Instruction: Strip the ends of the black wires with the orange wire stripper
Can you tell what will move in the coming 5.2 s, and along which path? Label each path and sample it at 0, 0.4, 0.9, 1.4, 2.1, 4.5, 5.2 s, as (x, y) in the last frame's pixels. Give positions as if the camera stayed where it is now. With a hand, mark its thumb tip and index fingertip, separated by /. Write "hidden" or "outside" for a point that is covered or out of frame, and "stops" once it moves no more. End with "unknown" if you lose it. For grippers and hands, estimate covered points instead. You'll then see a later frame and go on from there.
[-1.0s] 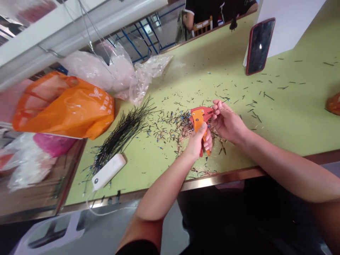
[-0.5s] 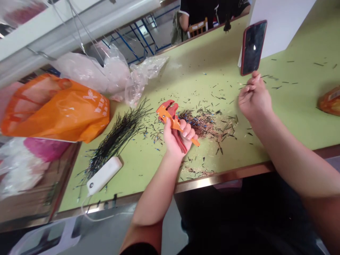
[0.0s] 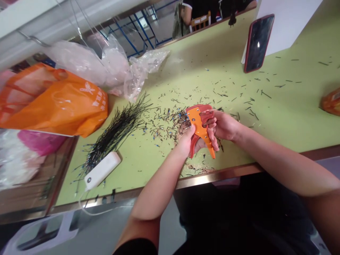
orange wire stripper: (199, 125) (199, 126) (199, 125) (196, 121) (199, 122) (196, 121) (180, 115)
short black wire: (212, 113) (213, 115) (212, 115) (208, 110) (212, 105) (209, 105) (217, 99)
left hand: (191, 119)/(209, 125) (193, 119)/(208, 130) (197, 120)/(204, 136) (191, 113)/(200, 137) (196, 118)/(207, 134) (189, 113)/(202, 136) (169, 106)/(187, 126)
right hand: (204, 117)/(210, 115) (201, 118)/(208, 118) (200, 118)/(205, 119) (203, 112)/(206, 113) (211, 96)/(210, 104) (216, 95)/(205, 101) (221, 85)/(221, 99)

